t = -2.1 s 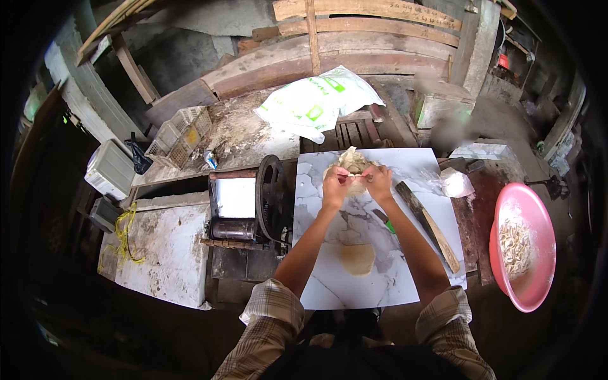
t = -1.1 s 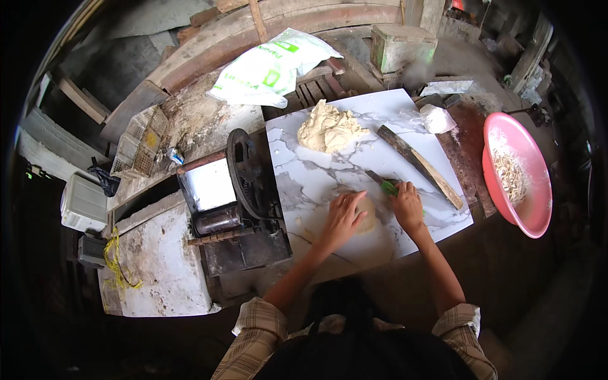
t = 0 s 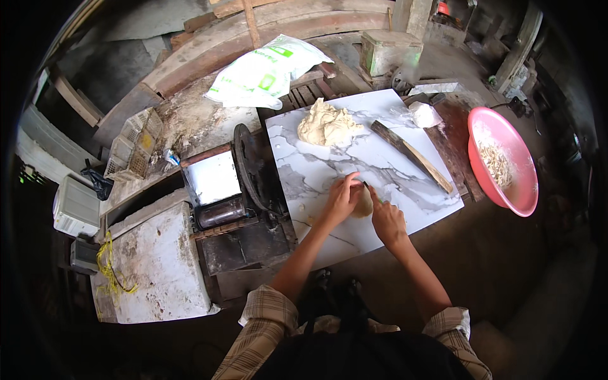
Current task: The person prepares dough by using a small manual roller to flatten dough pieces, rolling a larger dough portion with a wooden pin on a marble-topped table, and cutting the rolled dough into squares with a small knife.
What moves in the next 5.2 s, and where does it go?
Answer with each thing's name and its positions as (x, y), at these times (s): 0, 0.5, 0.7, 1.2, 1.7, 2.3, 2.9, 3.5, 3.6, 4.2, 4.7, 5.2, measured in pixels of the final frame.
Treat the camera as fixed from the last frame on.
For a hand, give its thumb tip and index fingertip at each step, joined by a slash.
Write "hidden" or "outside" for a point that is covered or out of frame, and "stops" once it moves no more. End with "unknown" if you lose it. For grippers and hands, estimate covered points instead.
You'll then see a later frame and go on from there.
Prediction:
green utility knife: (374, 199) (389, 230) (395, 230) (389, 184) (380, 181) (382, 183) (384, 185) (354, 208) (353, 208) (357, 214) (365, 241) (402, 183)
thin dough strip: hidden hidden hidden (357, 185) (351, 144) (339, 139) hidden hidden hidden hidden hidden hidden
left hand: (358, 191)/(358, 172) (359, 194)/(360, 175) (357, 192)/(359, 178) (360, 188)/(358, 183) (350, 144)/(344, 141) (335, 135)/(325, 133) (341, 220)/(337, 194) unknown
right hand: (379, 212)/(374, 186) (391, 245)/(386, 215) (398, 244)/(396, 216) (382, 190)/(385, 173) (353, 146)/(355, 144) (338, 137)/(351, 131) (386, 197)/(391, 182) (359, 228)/(354, 194) (358, 227)/(354, 194) (358, 231)/(354, 197) (369, 259)/(366, 227) (402, 191)/(405, 172)

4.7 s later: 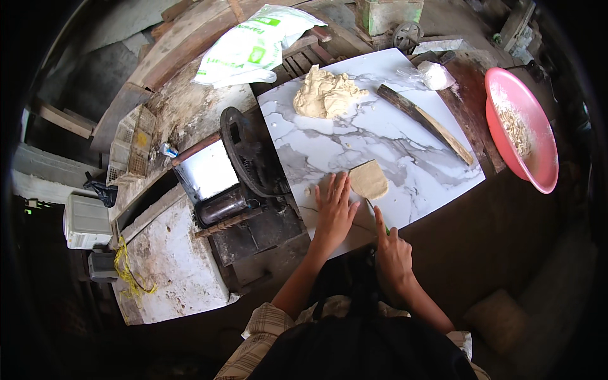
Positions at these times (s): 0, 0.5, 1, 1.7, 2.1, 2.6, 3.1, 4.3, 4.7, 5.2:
green utility knife: (381, 224) (418, 155) (423, 161) (416, 157) (413, 156) (407, 157) (405, 176) (414, 149) (410, 145) (410, 145)
thin dough strip: hidden (349, 177) (352, 183) (335, 109) hidden hidden hidden hidden hidden hidden
thin dough strip: hidden hidden hidden hidden hidden hidden hidden (372, 200) (365, 191) (339, 117)
left hand: (358, 203)/(348, 178) (352, 185)/(344, 171) (352, 172)/(346, 168) (326, 104)/(314, 98) (378, 175)/(360, 152) (403, 205)/(375, 188) (402, 206)/(371, 195) (380, 202)/(365, 194) (367, 189)/(363, 188) (342, 123)/(332, 120)
right hand: (387, 241)/(381, 207) (418, 163)/(420, 141) (389, 152)/(389, 131) (342, 104)/(347, 93) (406, 161)/(406, 140) (409, 162)/(397, 150) (395, 179)/(375, 178) (416, 151)/(406, 145) (384, 162)/(377, 148) (339, 123)/(340, 118)

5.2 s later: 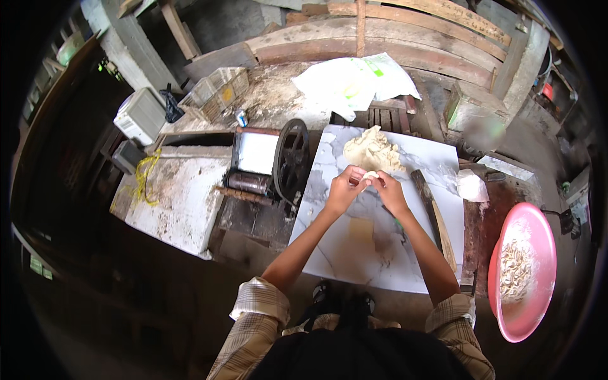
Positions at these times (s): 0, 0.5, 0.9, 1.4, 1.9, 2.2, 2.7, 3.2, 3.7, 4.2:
flat dough sheet: (361, 230) (361, 230) (361, 230) (357, 229) (358, 230) (360, 231) (362, 233) (361, 234) (402, 251) (511, 336)
left hand: (369, 181)/(364, 174) (366, 163)/(358, 158) (352, 233)/(358, 216) (353, 226)/(357, 215) (357, 225)/(358, 219) (360, 227)/(359, 221) (361, 230)/(360, 225) (362, 233)/(360, 228) (402, 243)/(400, 238) (512, 318)/(509, 314)
right hand: (369, 180)/(373, 178) (375, 167)/(394, 162) (361, 239)/(367, 218) (364, 233)/(368, 217) (366, 228)/(366, 221) (369, 230)/(369, 224) (373, 230)/(372, 222) (371, 235)/(372, 230) (407, 255)/(421, 231) (508, 333)/(521, 319)

